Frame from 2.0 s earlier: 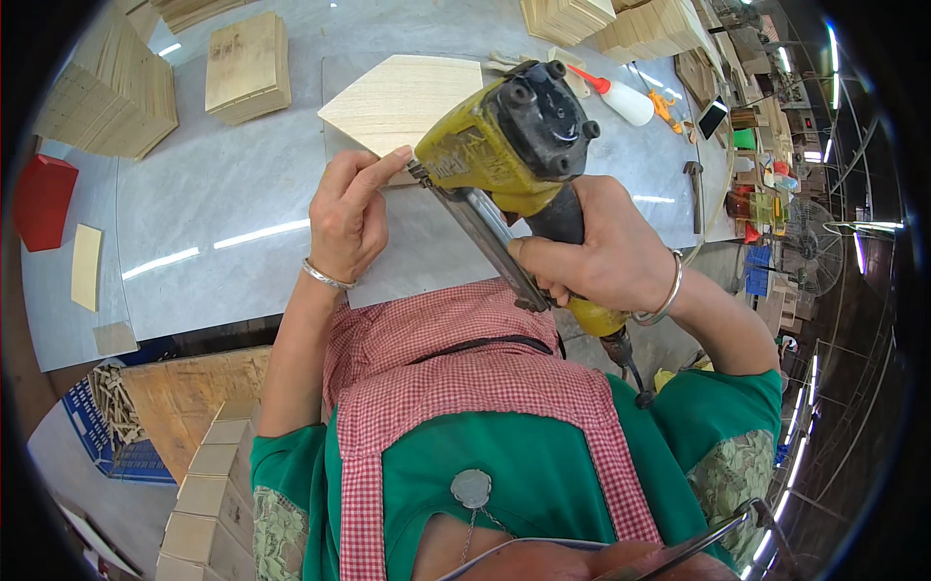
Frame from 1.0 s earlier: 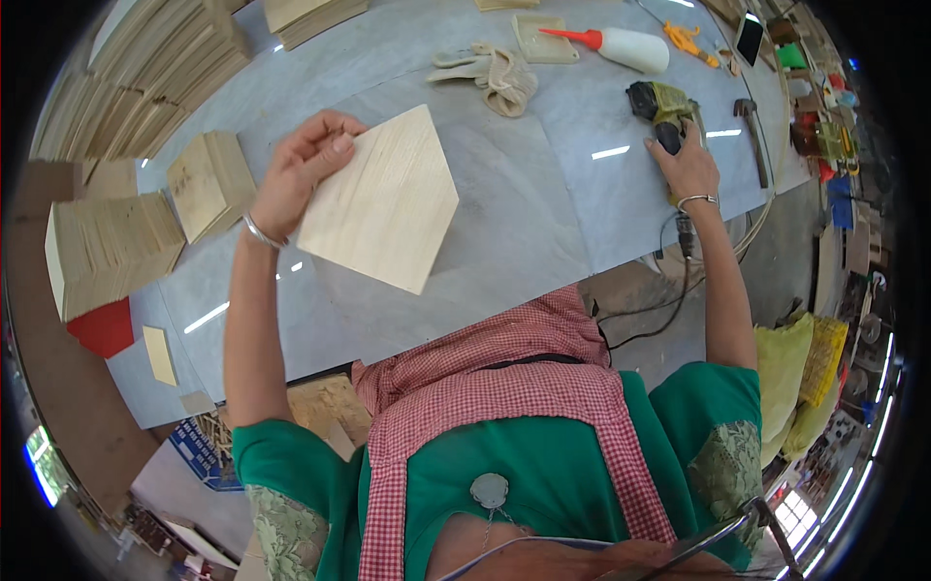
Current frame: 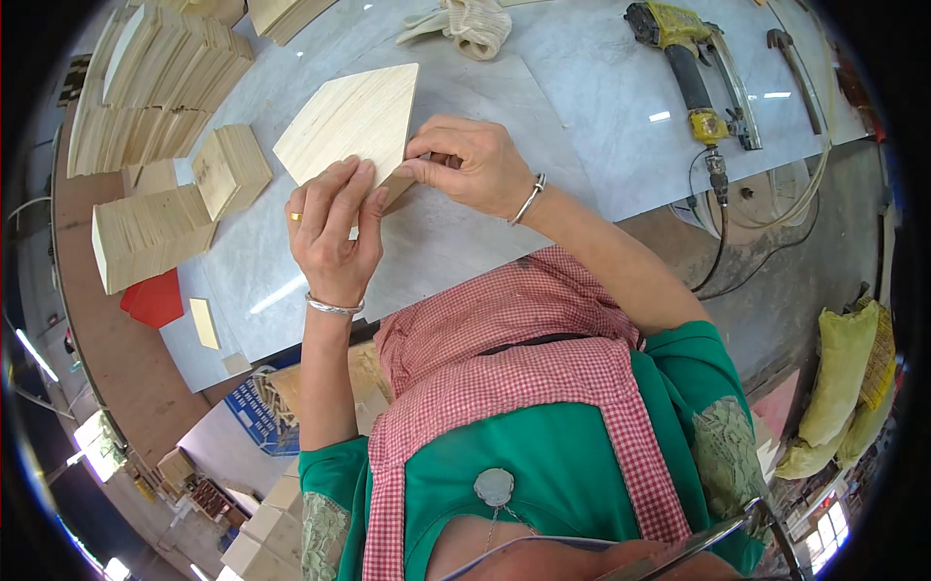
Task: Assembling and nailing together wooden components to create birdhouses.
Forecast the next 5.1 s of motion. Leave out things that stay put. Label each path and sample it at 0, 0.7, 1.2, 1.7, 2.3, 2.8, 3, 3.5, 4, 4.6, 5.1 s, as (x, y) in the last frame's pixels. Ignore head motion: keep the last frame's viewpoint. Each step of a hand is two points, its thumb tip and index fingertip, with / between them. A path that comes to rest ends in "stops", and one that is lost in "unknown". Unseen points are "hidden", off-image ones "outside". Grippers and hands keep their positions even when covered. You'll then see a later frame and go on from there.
yellow pneumatic nail gun: (688, 65) (688, 65) (688, 65) (688, 65) (701, 61) (459, 150) (447, 154) (426, 160) (337, 228) (304, 248) (488, 98)
partly assembled wooden birdhouse body: (354, 128) (355, 127) (353, 129) (350, 133) (350, 132) (353, 127) (350, 128) (340, 133) (307, 142) (302, 143) (339, 145)
left hand: (376, 189)/(371, 165) (368, 187)/(368, 165) (374, 187)/(370, 164) (373, 191)/(369, 165) (385, 186)/(379, 160) (395, 183)/(388, 156) (395, 182)/(387, 157) (377, 188)/(374, 158) (319, 176)/(326, 138) (319, 176)/(328, 138) (355, 179)/(330, 118)
right hand: (404, 170)/(410, 154) (410, 180)/(408, 160) (402, 174)/(408, 162) (548, 70)/(553, 40) (705, 99)/(708, 79) (503, 238)/(524, 218) (498, 237)/(519, 217) (508, 238)/(536, 204) (426, 292)/(456, 239) (424, 287)/(457, 228) (612, 162)/(618, 131)

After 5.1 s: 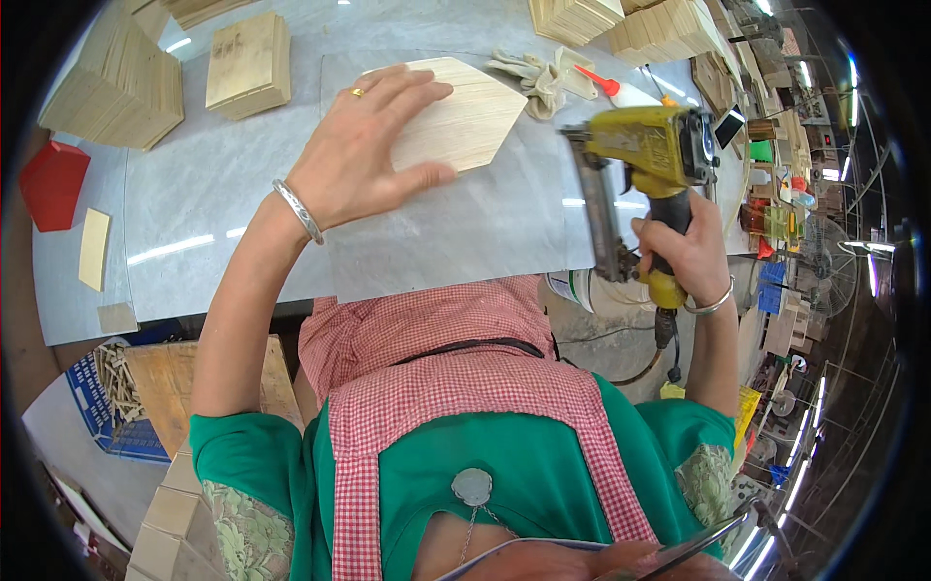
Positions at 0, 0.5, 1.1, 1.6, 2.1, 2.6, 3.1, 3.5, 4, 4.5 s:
yellow pneumatic nail gun: (649, 177) (659, 174) (645, 155) (652, 163) stops
partly assembled wooden birdhouse body: (444, 116) (431, 114) (423, 134) (412, 170) (409, 162) (419, 147) (421, 144) (420, 145) (428, 148) (427, 148)
white glue bottle with red nozzle: (628, 96) (628, 96) (628, 96) (628, 96) (639, 94) (624, 99) (505, 73) (489, 70) (493, 45) (502, 26)
left hand: (439, 153)/(450, 90) (399, 142)/(399, 69) (345, 121)/(396, 119) (323, 215)/(340, 128) (371, 228)/(353, 124) (382, 212)/(354, 116) (393, 212)/(364, 115) stops
right hand: (637, 229)/(634, 212) (643, 204)/(662, 182) (633, 179)/(657, 165) (650, 102)/(667, 96) (640, 116)/(649, 96) (655, 109)/(636, 85) (553, 105)/(553, 49) (543, 103)/(544, 49) (545, 69)/(546, 31) (551, 37)/(550, 14)

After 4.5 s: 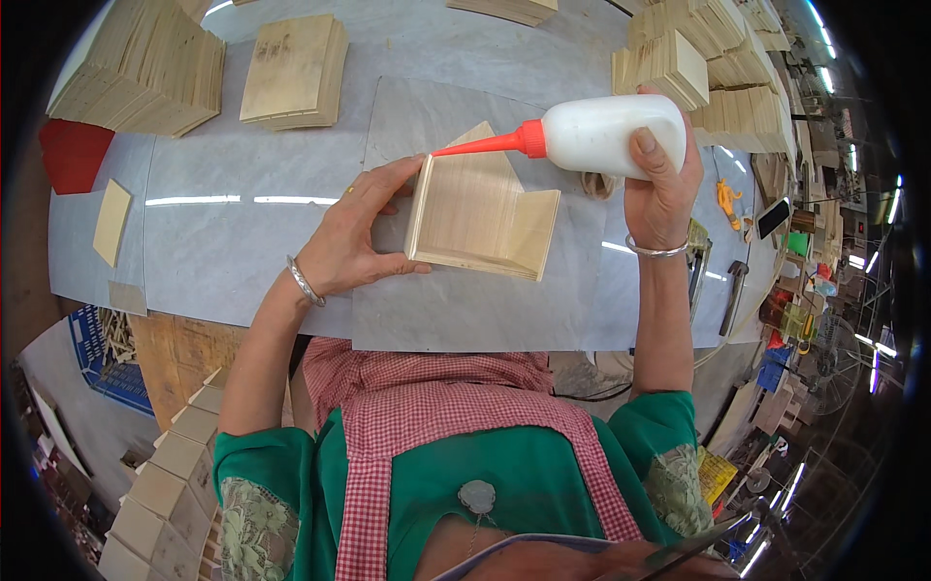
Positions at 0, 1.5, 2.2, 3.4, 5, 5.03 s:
partly assembled wooden birdhouse body: (477, 208) (476, 206) (468, 201) (457, 206) (476, 207) (476, 207)
white glue bottle with red nozzle: (601, 137) (651, 256) (674, 254) (711, 198) (697, 195) (697, 195)
left hand: (425, 271)/(423, 159) (420, 267)/(418, 153) (413, 267)/(409, 157) (409, 273)/(400, 166) (436, 4)/outside (433, 6)/(432, 0)
right hand: (639, 129)/(641, 91) (688, 252)/(691, 204) (705, 254)/(706, 214) (745, 205)/(718, 191) (556, 48)/(555, 42) (559, 51)/(558, 42)

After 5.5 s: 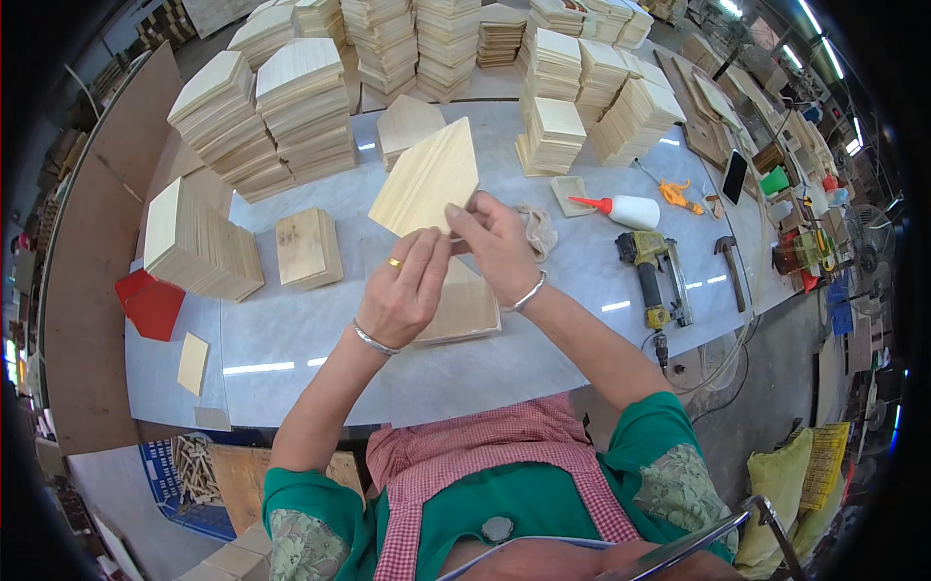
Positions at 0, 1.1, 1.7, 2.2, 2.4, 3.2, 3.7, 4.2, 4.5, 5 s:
partly assembled wooden birdhouse body: (463, 308) (451, 335) (445, 334) (450, 335) (453, 324) stops
pentagonal wooden panel: (428, 182) (449, 282) (449, 289) (448, 291) (451, 283) stops
left hand: (435, 257)/(440, 239) (419, 338)/(394, 300) (414, 336)/(399, 307) (410, 334)/(397, 313) (411, 327)/(400, 308) (409, 331)/(404, 310) stops
right hand: (449, 207)/(442, 208) (496, 277)/(497, 263) (490, 284)/(495, 266) (503, 327)/(505, 316) (506, 315)/(509, 305) (514, 317)/(515, 309) (513, 316)/(517, 312) (509, 318)/(515, 313) (510, 319)/(516, 318) (532, 310)/(536, 296)

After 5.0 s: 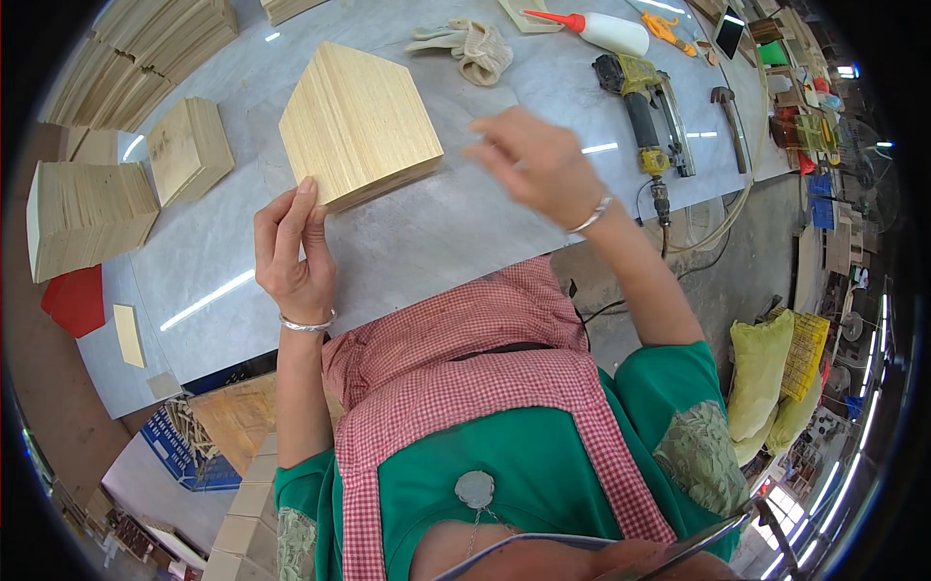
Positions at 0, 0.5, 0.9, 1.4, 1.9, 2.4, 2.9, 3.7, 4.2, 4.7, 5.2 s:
yellow pneumatic nail gun: (642, 109) (644, 100) (643, 127) (557, 146) (547, 144) (487, 151) (478, 145) (401, 163) (392, 161) (541, 139) (549, 128)
partly assembled wooden birdhouse body: (381, 186) (385, 184) (385, 185) (387, 185) (387, 185) (366, 194) (364, 195) (311, 169) (305, 165) (353, 201) (381, 194)
pentagonal wooden panel: (359, 125) (361, 122) (358, 123) (358, 121) (357, 121) (352, 120) (347, 120) (333, 110) (330, 107) (357, 125) (357, 133)
left hand: (317, 203)/(311, 180) (321, 202)/(312, 178) (324, 198)/(316, 174) (329, 199)/(318, 176) (327, 198)/(320, 174) (331, 197)/(322, 174) (333, 197)/(323, 176) (314, 230)/(319, 182) (316, 226)/(315, 174) (349, 186)/(327, 134) (353, 197)/(344, 172)
right hand: (487, 149)/(491, 129) (636, 132)/(663, 101) (641, 181)/(643, 167) (567, 229)/(564, 201) (566, 237)/(567, 211) (519, 249)/(523, 226) (535, 238)/(537, 192) (445, 264)/(458, 226) (454, 264)/(473, 214) (556, 224)/(570, 210) (562, 204)/(561, 172)

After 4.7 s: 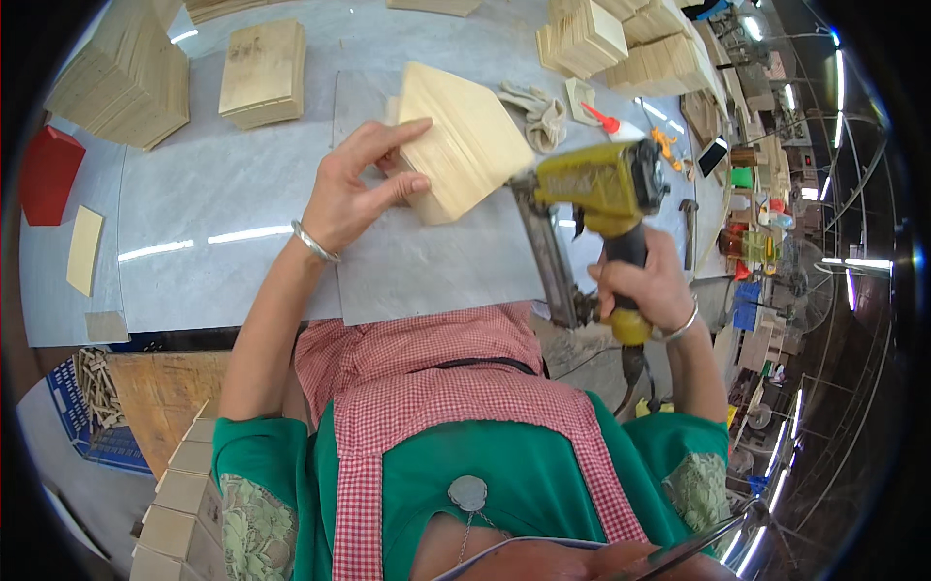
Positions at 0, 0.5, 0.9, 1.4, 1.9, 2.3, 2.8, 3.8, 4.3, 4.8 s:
yellow pneumatic nail gun: (604, 211) (629, 211) (619, 234) (604, 232) (597, 231) (559, 213) (545, 207) (672, 213) (688, 211) (688, 211)
partly assembled wooden birdhouse body: (423, 200) (444, 204) (447, 205) (446, 205) (444, 206) (382, 156) (382, 155) (444, 203) (464, 207) (471, 186)
pentagonal wooden panel: (458, 138) (447, 144) (446, 143) (447, 143) (445, 142) (439, 132) (439, 133) (446, 140) (438, 150) (470, 142)
left hand: (426, 185)/(426, 132) (417, 197)/(422, 171) (412, 195)/(418, 175) (416, 195)/(424, 176) (416, 194)/(426, 175) (402, 192)/(431, 173) (394, 196)/(431, 174) (409, 196)/(410, 172) (448, 82)/(425, 97) (464, 167)/(466, 135)
right hand: (594, 270)/(602, 263) (602, 257)/(599, 235) (593, 298)/(587, 273) (586, 299)/(577, 278) (586, 301)/(585, 280) (564, 292)/(560, 268) (569, 289)/(571, 259) (635, 232)/(647, 229) (603, 204)/(619, 187) (481, 194)/(485, 184)

